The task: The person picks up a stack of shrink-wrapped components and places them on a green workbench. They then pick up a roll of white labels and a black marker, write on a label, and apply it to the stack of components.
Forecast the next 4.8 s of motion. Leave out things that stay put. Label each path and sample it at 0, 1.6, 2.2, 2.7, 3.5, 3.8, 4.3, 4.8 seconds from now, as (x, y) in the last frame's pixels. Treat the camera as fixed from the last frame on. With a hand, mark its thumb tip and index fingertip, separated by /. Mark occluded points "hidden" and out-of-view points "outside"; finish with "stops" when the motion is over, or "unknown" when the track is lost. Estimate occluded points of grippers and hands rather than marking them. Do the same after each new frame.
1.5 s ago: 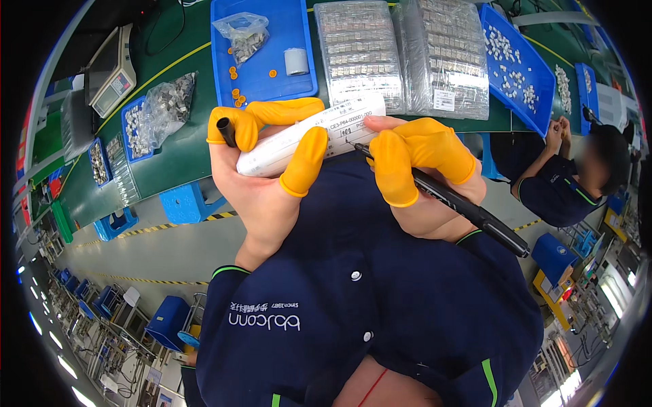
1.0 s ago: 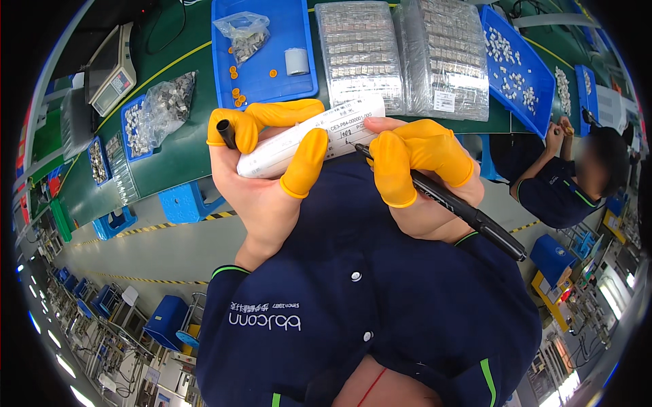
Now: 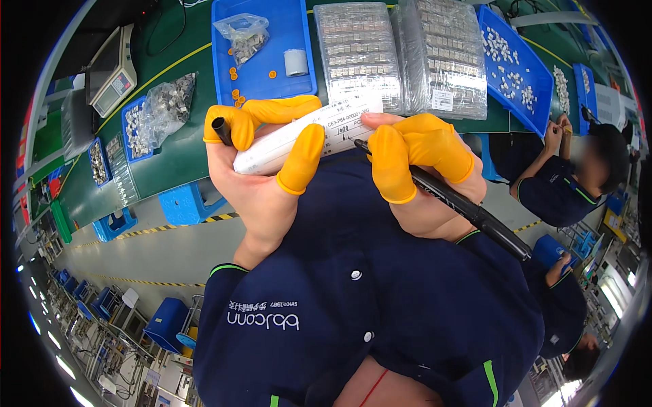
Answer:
roll of white labels: (309, 134) (354, 156) (334, 186) (323, 197) (262, 161) (286, 126) (319, 99) (324, 94)
black marker: (444, 194) (445, 104) (397, 97) (365, 106) (281, 72) (252, 59) stops
black marker cap: (223, 131) (317, 124) (280, 144) (281, 145) (266, 66) (264, 49) stops
white handwritten label: (346, 124) (378, 160) (355, 192) (342, 203) (280, 154) (306, 112) (346, 81) hidden
left hand: (319, 136)/(252, 120) (339, 131)/(330, 119) (315, 144)/(313, 142) (302, 143)/(301, 147) (229, 147)/(241, 142) (267, 130)/(261, 116) (323, 128)/(302, 102) (330, 117)/(311, 73)
right hand: (376, 144)/(386, 141) (465, 58)/(373, 95) (379, 56)/(347, 113) (338, 85)/(338, 122) (275, 66)/(281, 62) (310, 44)/(305, 32) (362, 67)/(352, 49) (363, 82)/(355, 60)

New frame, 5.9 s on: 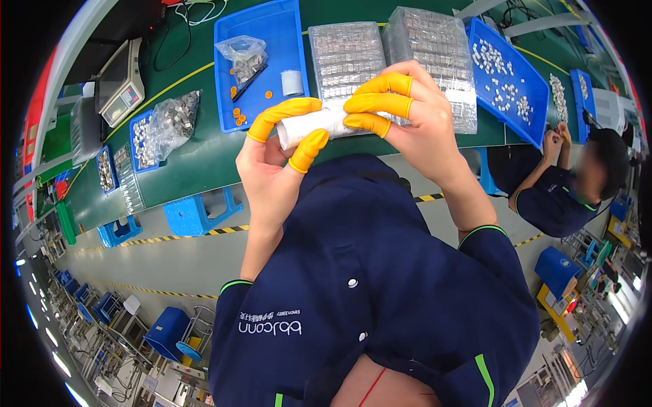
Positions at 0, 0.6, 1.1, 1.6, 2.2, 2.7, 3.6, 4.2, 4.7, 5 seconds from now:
roll of white labels: (326, 124) (323, 131) (317, 127) (255, 94) (246, 94) stops
white handwritten label: hidden (339, 134) (333, 129) (366, 107) (354, 123) (344, 124) stops
left hand: (323, 137)/(301, 103) (317, 146)/(295, 114) (296, 124)/(281, 113) (243, 91)/(233, 95) (303, 143)/(302, 137) (318, 140)/(314, 133) (326, 136)/(323, 130) (338, 134)/(326, 130) stops
right hand: (361, 122)/(358, 104) (354, 131)/(358, 114) (349, 129)/(350, 114) (374, 96)/(373, 89) (355, 113)/(351, 108) (349, 111)/(341, 106) (353, 112)/(344, 109) (353, 113)/(342, 110) (353, 119)/(344, 113) (347, 120)/(345, 106)

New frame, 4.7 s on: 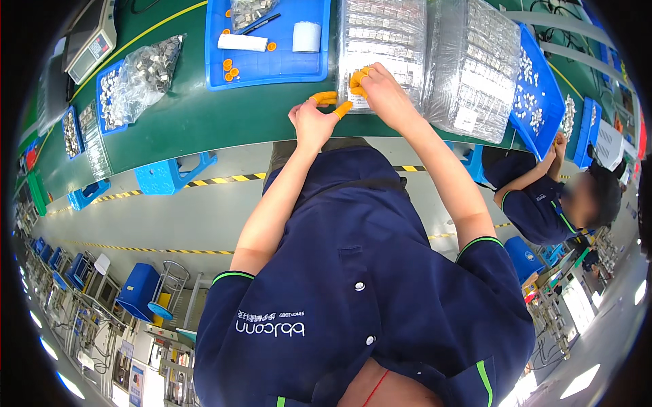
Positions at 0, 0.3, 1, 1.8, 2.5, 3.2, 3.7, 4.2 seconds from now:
left hand: (348, 107)/(334, 98) (347, 107)/(330, 99) (345, 95)/(327, 93) (339, 99)/(326, 96) (342, 95)/(324, 92) (340, 102)/(323, 93) (320, 98)/(322, 83) (298, 94)/(307, 87)
right hand: (372, 92)/(363, 84) (366, 93)/(366, 77) (377, 134)/(374, 115) (378, 124)/(373, 106) (383, 121)/(372, 99) (377, 130)/(370, 114) (399, 106)/(403, 90) (398, 75)/(410, 54)

